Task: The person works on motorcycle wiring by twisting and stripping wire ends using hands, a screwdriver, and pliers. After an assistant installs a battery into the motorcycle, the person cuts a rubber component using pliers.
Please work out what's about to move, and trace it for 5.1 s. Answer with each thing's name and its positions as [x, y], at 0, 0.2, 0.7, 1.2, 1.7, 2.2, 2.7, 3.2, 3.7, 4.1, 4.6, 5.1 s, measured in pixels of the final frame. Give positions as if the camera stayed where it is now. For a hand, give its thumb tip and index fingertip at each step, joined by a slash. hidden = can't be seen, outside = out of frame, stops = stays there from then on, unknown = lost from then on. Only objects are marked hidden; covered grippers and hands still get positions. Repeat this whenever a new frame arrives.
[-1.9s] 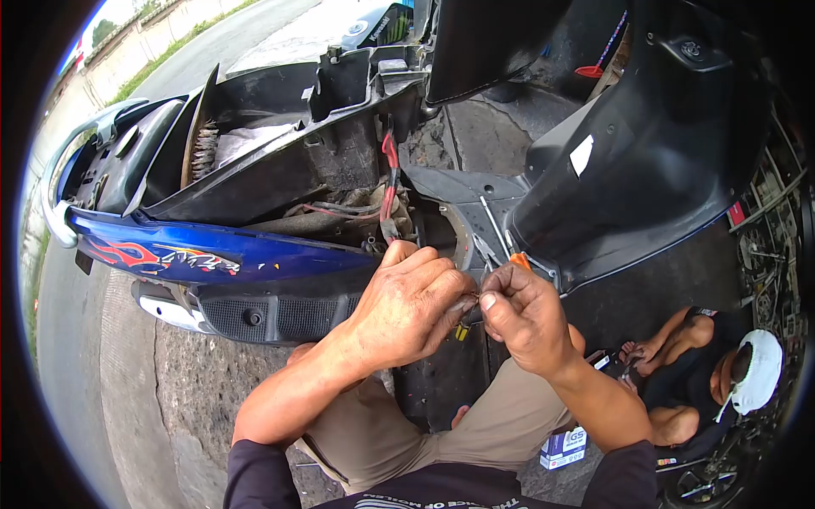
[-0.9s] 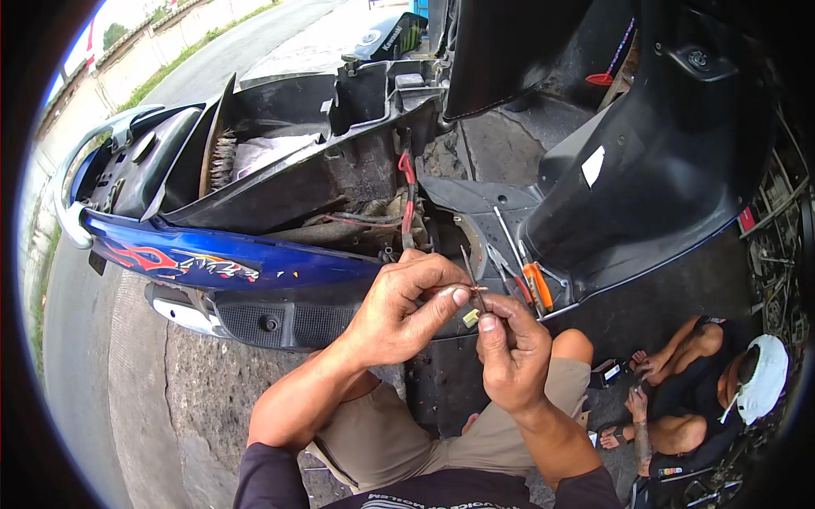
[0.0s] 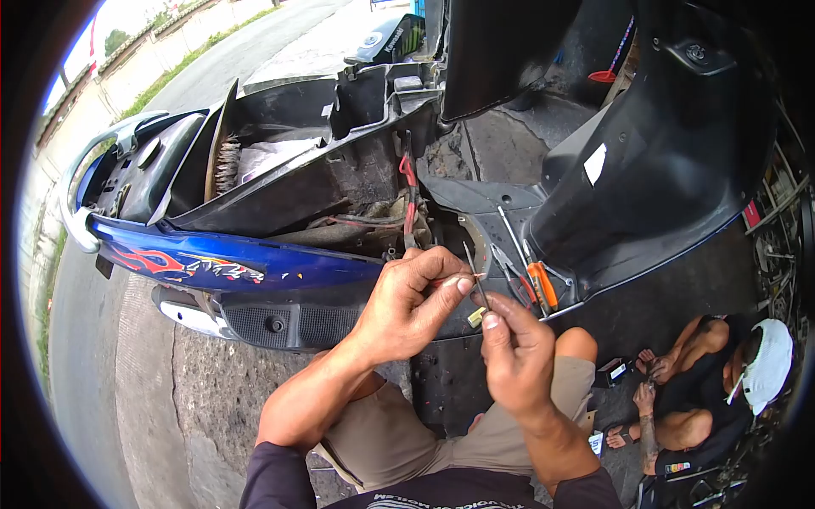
red electrical wire: [443, 280] [440, 276] [418, 248] [388, 227] [408, 234] [424, 250] [435, 259] [440, 280] [447, 282] [465, 285] [468, 278] [483, 254]
thin yellow-handled screwdriver: [485, 303] [485, 293] [519, 292] [446, 203] [447, 187] [466, 199] [471, 209] [516, 248] [514, 251] [509, 262] [497, 250] [522, 238]
left hand: [467, 283]/[462, 282] [464, 276]/[460, 279] [410, 244]/[427, 238] [374, 230]/[382, 226] [394, 237]/[396, 236] [410, 259]/[411, 250] [424, 266]/[420, 258] [444, 290]/[442, 283] [447, 290]/[448, 283] [446, 294]/[449, 287] [453, 287]/[462, 268] [455, 273]/[475, 255]
right hand: [487, 320]/[477, 300] [493, 314]/[482, 294] [500, 316]/[488, 305] [417, 227]/[407, 214] [415, 217]/[411, 226] [438, 237]/[429, 240] [444, 250]/[445, 254] [485, 271]/[478, 276] [480, 277]/[483, 273] [483, 280]/[478, 282] [480, 275]/[482, 269] [496, 263]/[488, 262]

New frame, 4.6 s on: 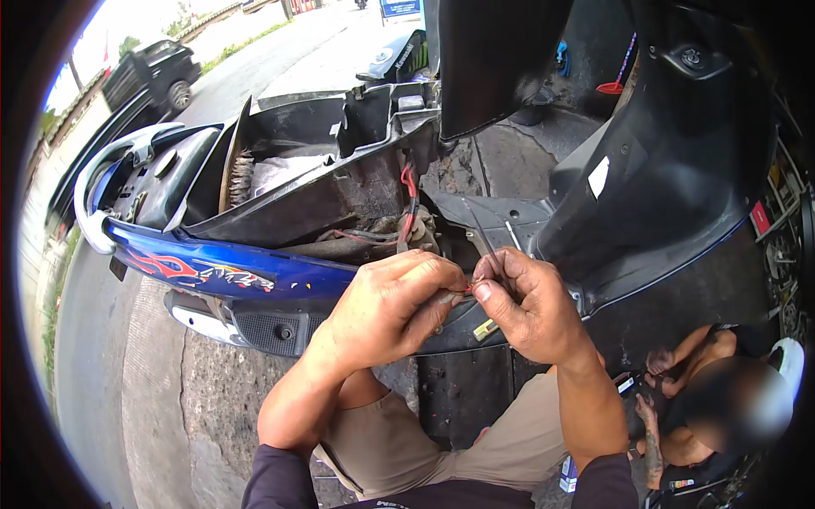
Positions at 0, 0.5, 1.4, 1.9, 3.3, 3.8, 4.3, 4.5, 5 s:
red electrical wire: [466, 290] [481, 267] [437, 255] [462, 267] [390, 283] [390, 283] [390, 283] [411, 290] [430, 291]
thin yellow-handled screwdriver: [495, 263] [519, 252] [492, 253] [547, 302] [528, 290] stops
screwdriver with dark red and black handle: hidden hidden hidden hidden [337, 422] [413, 399] [523, 349] [509, 366] [506, 369]
left hand: [450, 298]/[458, 279] [452, 284]/[470, 267] [425, 272]/[423, 252] [454, 280]/[453, 269] [298, 422]/[299, 421] [285, 415]/[280, 415] [370, 288]/[380, 263] [401, 293]/[412, 283] [425, 298]/[425, 287]
right hand: [477, 287]/[479, 281] [492, 275]/[484, 274] [463, 257]/[448, 246] [544, 291]/[542, 276] [506, 368]/[505, 367] [445, 403]/[444, 389] [456, 417]/[492, 352] [463, 432]/[498, 362] [471, 423]/[500, 366]

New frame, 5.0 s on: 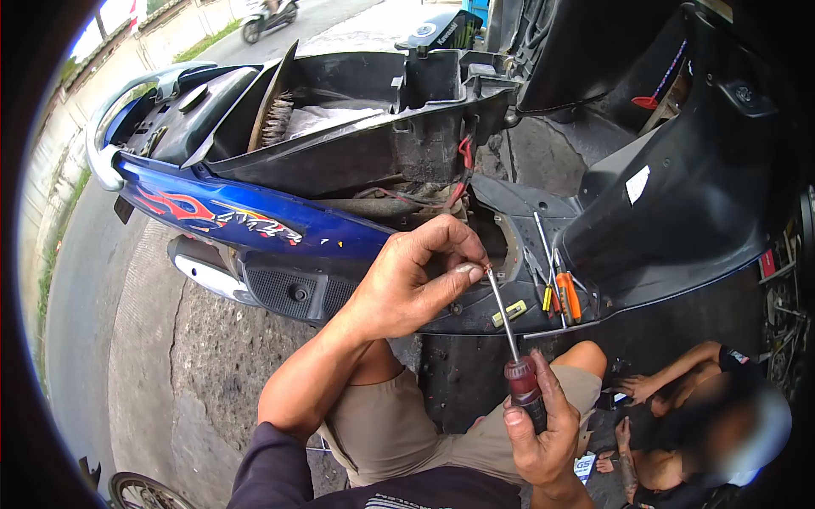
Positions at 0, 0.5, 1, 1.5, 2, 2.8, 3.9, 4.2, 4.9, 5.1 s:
red electrical wire: [481, 266] [469, 265] [483, 276] [496, 288] [520, 289] [515, 288] [501, 276] [510, 267] [504, 265] [491, 260]
screwdriver with dark red and black handle: [517, 360] [520, 344] [508, 323] [516, 333] [547, 333] [532, 319] [526, 298] [531, 309] [528, 305] [521, 298]
left hand: [478, 272]/[480, 260] [477, 274]/[480, 259] [499, 295]/[501, 289] [500, 299]/[501, 295] [482, 302]/[496, 273] [496, 291]/[499, 278] [496, 272]/[491, 289] [488, 281]/[492, 260] [495, 269]/[502, 252] [490, 267]/[495, 252]
right hand: [507, 411]/[536, 354] [519, 398]/[547, 335] [501, 331]/[508, 307] [513, 289]/[497, 330] [544, 276]/[517, 331] [528, 284]/[517, 289] [513, 275]/[516, 279] [527, 264]/[511, 267] [523, 266]/[514, 267] [516, 262]/[504, 264]

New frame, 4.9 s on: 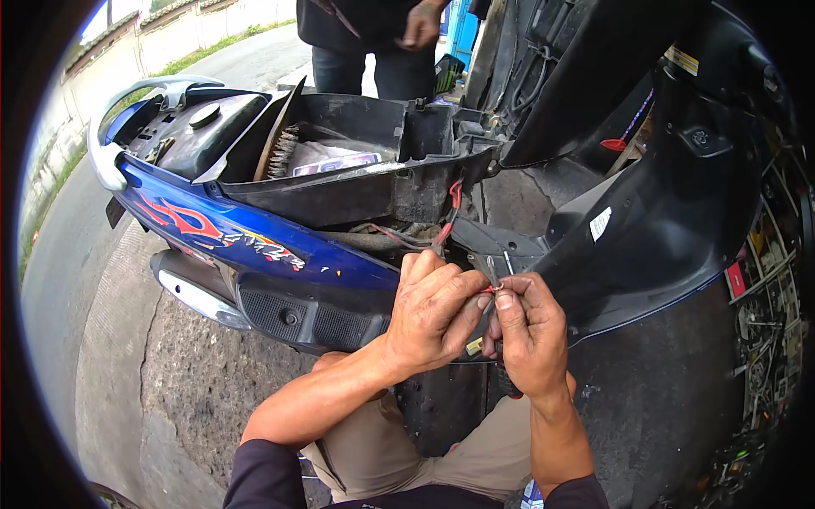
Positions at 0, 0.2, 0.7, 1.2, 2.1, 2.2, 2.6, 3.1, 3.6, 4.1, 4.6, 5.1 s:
red electrical wire: [486, 291] [475, 288] [471, 290] [446, 258] [398, 204] [396, 200] [400, 207] [385, 211] [382, 212] [398, 192] [398, 183] [404, 171]
screwdriver with dark red and black handle: [500, 333] [494, 329] [494, 335] [493, 363] hidden hidden hidden [478, 281] [509, 311] [530, 295] [547, 319] [547, 319]
left hand: [479, 295]/[486, 280] [475, 293]/[480, 280] [471, 299]/[475, 281] [447, 262]/[441, 246] [397, 205]/[400, 201] [394, 203]/[398, 199] [401, 209]/[403, 207] [387, 215]/[385, 208] [385, 215]/[380, 212] [398, 197]/[393, 202] [398, 186]/[392, 190] [398, 176]/[395, 185]
right hand: [503, 292]/[495, 293] [497, 289]/[486, 291] [494, 280]/[485, 300] [478, 331]/[472, 348] [419, 247]/[423, 219] [413, 248]/[416, 222] [414, 256]/[414, 244] [451, 254]/[445, 241] [491, 277]/[484, 280] [515, 282]/[528, 273] [409, 233]/[408, 211] [421, 210]/[414, 200]

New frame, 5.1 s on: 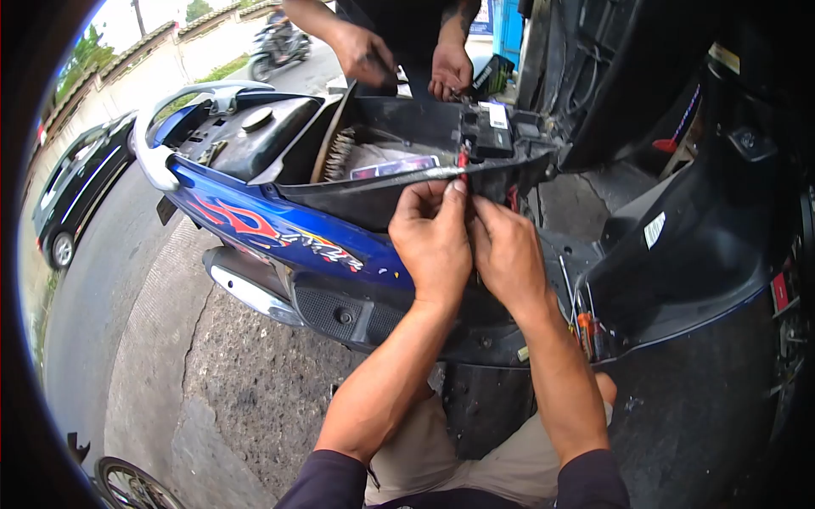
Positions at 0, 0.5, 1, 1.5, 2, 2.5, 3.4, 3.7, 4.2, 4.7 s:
red electrical wire: [462, 176] [464, 187] [465, 189] [463, 192] [463, 189] [462, 195] [457, 183] [461, 207] [460, 210] [468, 218]
left hand: [457, 180]/[454, 190] [420, 126]/[417, 121] [453, 152]/[450, 152] [460, 143]/[448, 153] [458, 152]/[446, 158] [458, 152]/[449, 155] [460, 183]/[460, 151] [448, 191]/[450, 150] [461, 190]/[461, 147] [469, 189]/[460, 165]
right hand: [480, 215]/[473, 204] [470, 206]/[476, 203] [475, 208]/[475, 201] [472, 209]/[466, 206] [477, 206]/[470, 208] [474, 204]/[466, 206] [471, 207]/[460, 207] [574, 244]/[564, 238] [633, 324]/[629, 320] [605, 339]/[599, 337]

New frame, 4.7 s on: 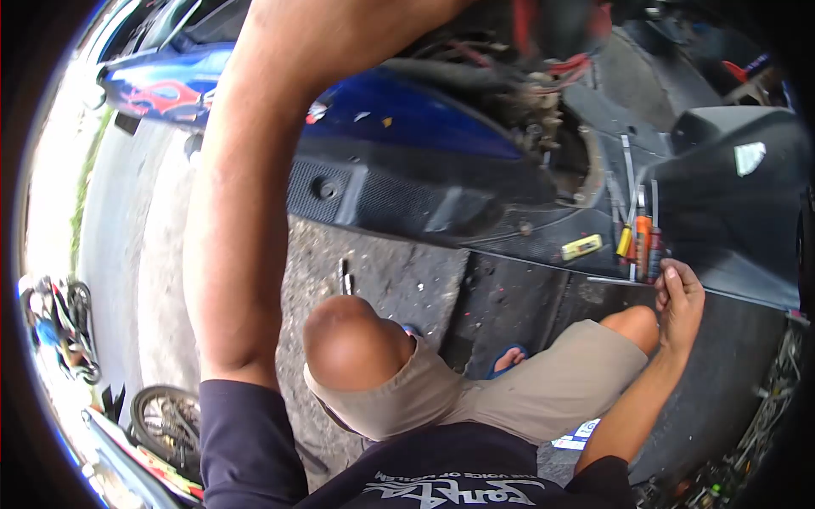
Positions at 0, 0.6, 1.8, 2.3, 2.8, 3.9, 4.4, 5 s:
red electrical wire: [522, 32] [479, 66] outside outside outside outside stops
small black rubber piece: hidden [471, 275] hidden [700, 34] [714, 113] [598, 291] [594, 314] [591, 339]
left hand: outside outside outside outside outside [590, 283]/[589, 272] [599, 321]/[594, 314] [593, 344]/[587, 352]
right hand: [670, 268]/[663, 261] [462, 275]/[469, 271] [494, 302]/[489, 287] unknown

